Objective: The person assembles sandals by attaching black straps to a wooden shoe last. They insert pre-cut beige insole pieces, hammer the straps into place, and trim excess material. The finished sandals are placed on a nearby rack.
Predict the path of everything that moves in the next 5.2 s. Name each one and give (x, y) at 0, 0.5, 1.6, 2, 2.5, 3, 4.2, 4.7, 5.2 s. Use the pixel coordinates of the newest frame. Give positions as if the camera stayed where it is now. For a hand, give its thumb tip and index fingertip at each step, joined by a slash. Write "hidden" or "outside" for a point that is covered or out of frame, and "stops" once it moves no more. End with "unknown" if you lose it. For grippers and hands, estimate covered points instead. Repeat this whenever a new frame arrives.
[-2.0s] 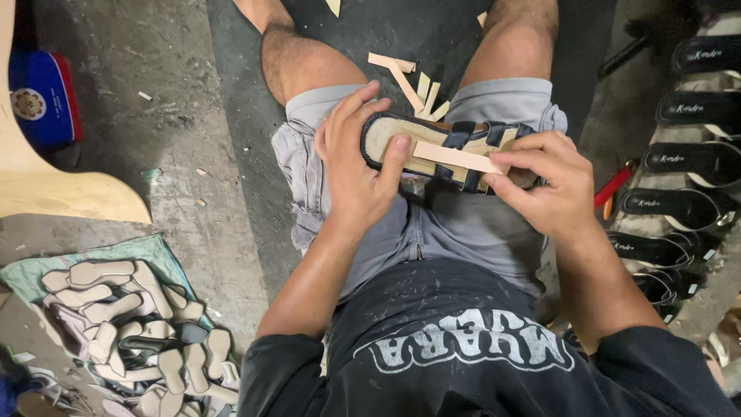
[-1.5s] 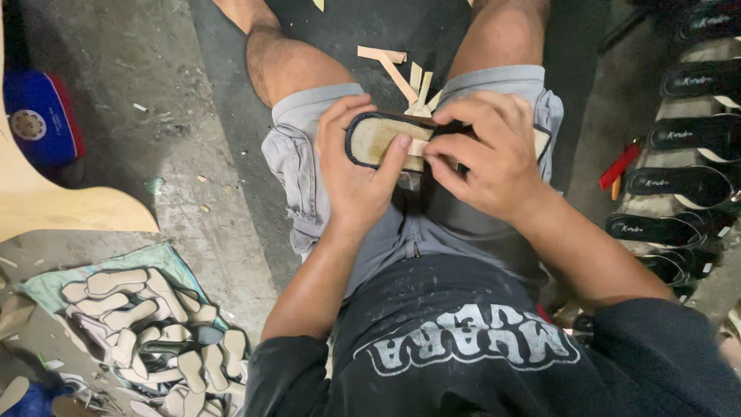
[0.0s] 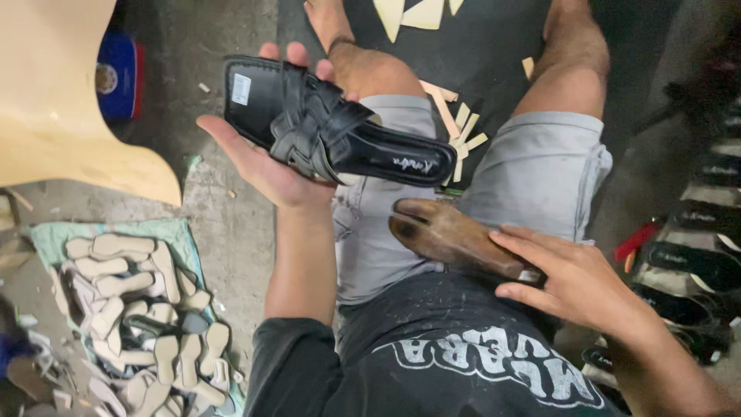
brown wooden shoe last: (463, 241) (483, 216) (483, 216) (483, 216) (505, 178) (474, 184) (445, 155) (439, 140) (480, 179)
black woven-strap sandal: (336, 127) (551, 135) hidden hidden hidden hidden hidden hidden hidden
black insole with beige underside: hidden hidden outside (570, 194) (391, 152) (443, 116) (411, 120) (407, 107) (459, 100)
bow-shaped black upper with cream backing: (405, 15) (405, 15) (405, 15) (405, 15) (405, 15) (405, 15) (405, 15) (405, 15) (397, 61)
left hand: (197, 124)/(273, 61) (455, 51)/(514, 38) (517, 73)/(516, 59) (595, 189)/(586, 137) (345, 155)/(413, 134) (418, 151)/(481, 156) (442, 128)/(427, 114) (437, 115)/(418, 104) (487, 134)/(411, 59)
right hand: (502, 285)/(494, 226) (584, 267)/(563, 230) outside (552, 291)/(569, 271) (538, 217)/(553, 176) (542, 174)/(536, 146) (429, 4)/(430, 5) unknown

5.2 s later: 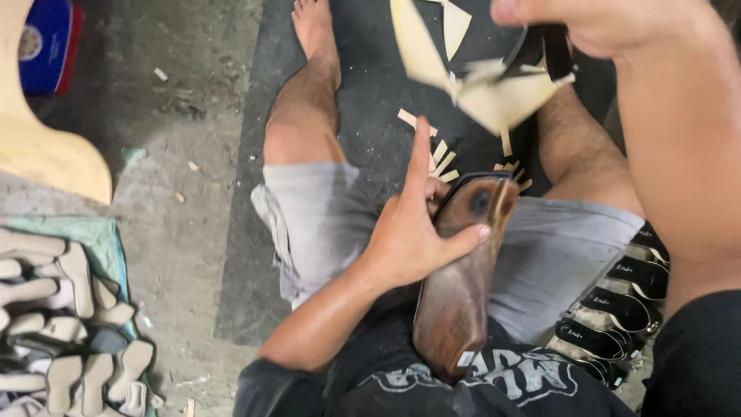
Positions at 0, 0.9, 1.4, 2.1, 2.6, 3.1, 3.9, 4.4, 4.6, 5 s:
brown wooden shoe last: (461, 278) (442, 316) (451, 341) (471, 340) (473, 344) (483, 342) (478, 351) (495, 312) (495, 309) (512, 331)
black insole with beige underside: (457, 189) (448, 210) (459, 236) (479, 238) (471, 254) (502, 247) (486, 286) (490, 254) (483, 252) (498, 294)
black knotted strap upper with cream backing: hidden (502, 415) (510, 371) (535, 357) (552, 362) (583, 373) (524, 385) (548, 312) (525, 312) (535, 321)
bow-shaped black upper with cream backing: (385, 89) (354, 145) stops
left hand: (479, 234)/(414, 126) (450, 260)/(451, 215) (460, 304)/(464, 237) (447, 313)/(456, 252) (439, 321)/(446, 264) (485, 322)/(480, 260) (470, 293)/(495, 277) (441, 298)/(426, 303) (449, 301)/(432, 305) (462, 314)/(448, 316)

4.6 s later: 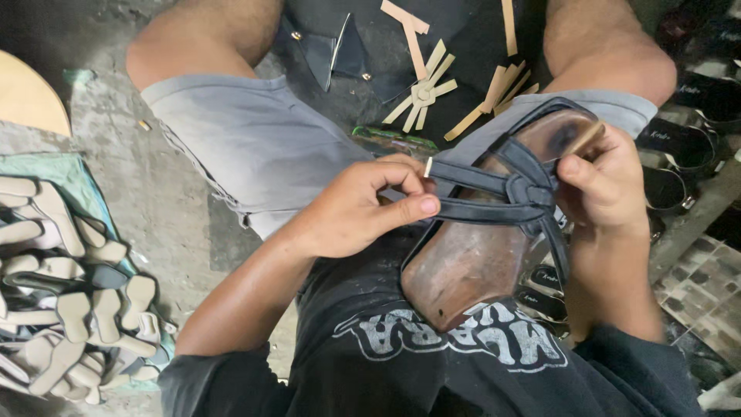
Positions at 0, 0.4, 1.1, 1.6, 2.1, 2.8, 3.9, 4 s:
brown wooden shoe last: (492, 220) (510, 244) (454, 199) (402, 190) (382, 211) (407, 195) (491, 231) (479, 231)
black insole with beige underside: (480, 156) (496, 205) (488, 87) (445, 153) (403, 188) (450, 162) (487, 156) (480, 168)
black knotted strap upper with cream backing: (528, 195) (552, 214) (470, 183) (402, 168) (374, 205) (411, 177) (512, 208) (510, 209)
left hand: (436, 206)/(417, 214) (453, 226)/(439, 230) (454, 232)/(443, 188) (388, 205)/(401, 167) (368, 243)/(408, 190) (411, 214)/(408, 168) (439, 188)/(452, 187) (447, 180)/(446, 186)
right hand: (568, 165)/(551, 141) (598, 185)/(571, 145) (545, 157)/(533, 136) (476, 222)/(466, 223) (440, 235)/(438, 228) (509, 203)/(493, 186) (577, 132)/(546, 112) (572, 129)/(551, 124)

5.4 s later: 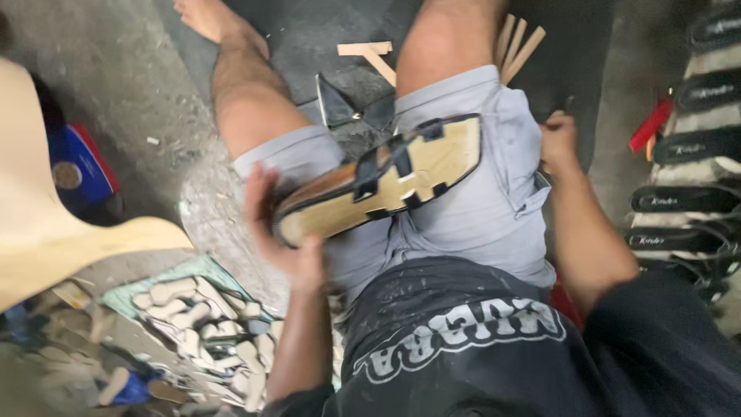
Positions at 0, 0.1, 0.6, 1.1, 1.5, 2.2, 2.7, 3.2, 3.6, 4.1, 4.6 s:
brown wooden shoe last: (342, 180) (349, 163) (345, 126) (362, 171) hidden hidden (361, 121) (369, 117) (305, 134) (290, 163) (312, 160)
black insole with beige underside: (380, 182) (381, 173) (366, 166) (368, 166) (365, 162) (364, 150) (370, 153) (370, 152) (355, 139) (350, 149) (359, 149)
black knotted strap upper with cream backing: (388, 168) (387, 154) (376, 152) (376, 163) (376, 146) (380, 143) (385, 140) (389, 137) (369, 121) (357, 138) (369, 133)
wooden-handled hammer: hidden (560, 82) (437, 194) (410, 271) (406, 226) (471, 235) (489, 197) (511, 143) (581, 88) (560, 99) (560, 99)
beige filler strip: hidden hidden hidden hidden hidden hidden hidden hidden hidden (488, 6) outside
left hand: (305, 210)/(261, 177) (316, 197)/(283, 181) (297, 156)/(279, 150) (302, 152)/(283, 145) (298, 143)/(280, 135) (297, 140)/(279, 138) (295, 141)/(278, 135) (300, 145)/(281, 139) (294, 171)/(253, 130) (288, 155)/(241, 136) (298, 158)/(245, 128)
right hand: (528, 112)/(547, 111) (539, 109)/(569, 85) (466, 221)/(463, 187) (445, 240)/(441, 207) (452, 238)/(443, 209) (483, 239)/(481, 208) (512, 225)/(521, 187) (514, 177)/(533, 120) (554, 104)/(582, 71) (493, 9)/(497, 3) (533, 22)/(528, 16)

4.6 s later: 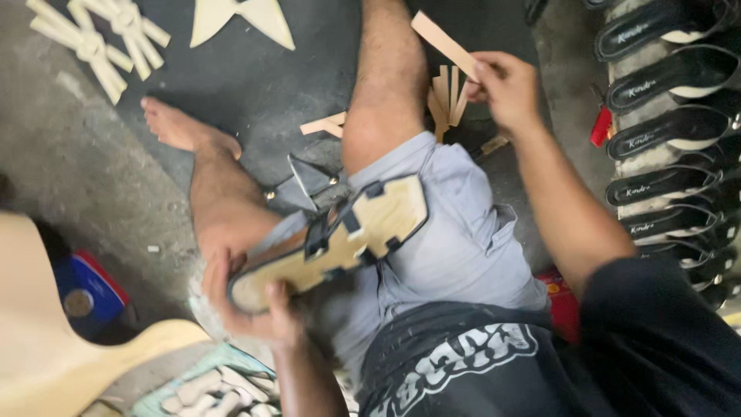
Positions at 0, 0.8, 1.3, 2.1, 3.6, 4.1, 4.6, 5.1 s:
brown wooden shoe last: (295, 243) (294, 252) (289, 259) (357, 319) (476, 335) (476, 335) (389, 262) (339, 265)
black insole with beige underside: (330, 247) (333, 248) (335, 246) (233, 325) hidden hidden hidden hidden
black knotted strap upper with cream backing: (336, 229) (337, 228) (344, 228) (270, 318) hidden hidden hidden hidden
beige filler strip: (447, 46) (343, 250) (346, 250) hidden hidden hidden hidden hidden
black insole with beige underside: hidden hidden hidden hidden outside (441, 282) (249, 283) (269, 199)
left hand: (273, 277)/(220, 257) (309, 252)/(262, 251) (277, 266)/(243, 264) (163, 376)/(192, 304) (362, 163)/(364, 137) (449, 333)/(448, 226) (214, 329)/(240, 248) (286, 258)/(334, 202)
right hand: (478, 65)/(472, 59) (369, 247)/(359, 243) (439, 211)/(443, 201) (426, 326)/(392, 314) outside (524, 329)/(540, 331) (441, 280)/(428, 236) (398, 299)/(381, 261)

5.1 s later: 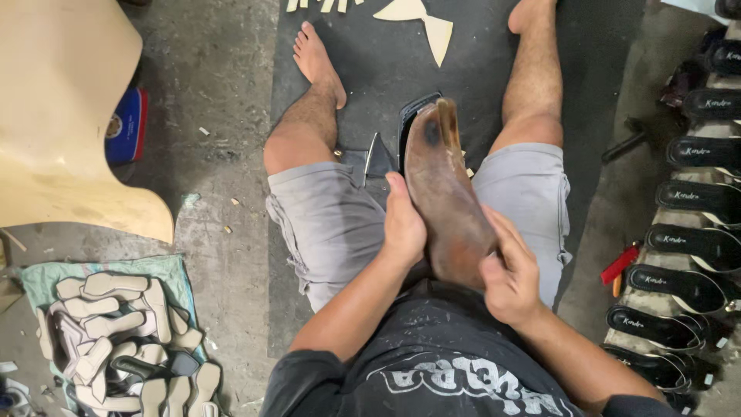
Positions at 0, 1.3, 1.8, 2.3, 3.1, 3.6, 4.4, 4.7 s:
brown wooden shoe last: (446, 197) (399, 197) (400, 194) (422, 213) (441, 252) (456, 246) (464, 242) (466, 253)
black insole with beige underside: (409, 127) (380, 174) (377, 184) (403, 157) (434, 169) (447, 168) (451, 172) (467, 171)
black knotted strap upper with cream backing: hidden hidden hidden (481, 44) (459, 246) (454, 268) (448, 273) (483, 262)
left hand: (389, 176)/(440, 167) (399, 192)/(388, 185) (397, 194)/(382, 190) (424, 185)/(407, 159) (442, 232)/(446, 177) (442, 238)/(448, 187) (444, 243)/(450, 182) (460, 236)/(444, 179)
right hand: (484, 245)/(489, 208) (377, 88)/(380, 91) unknown

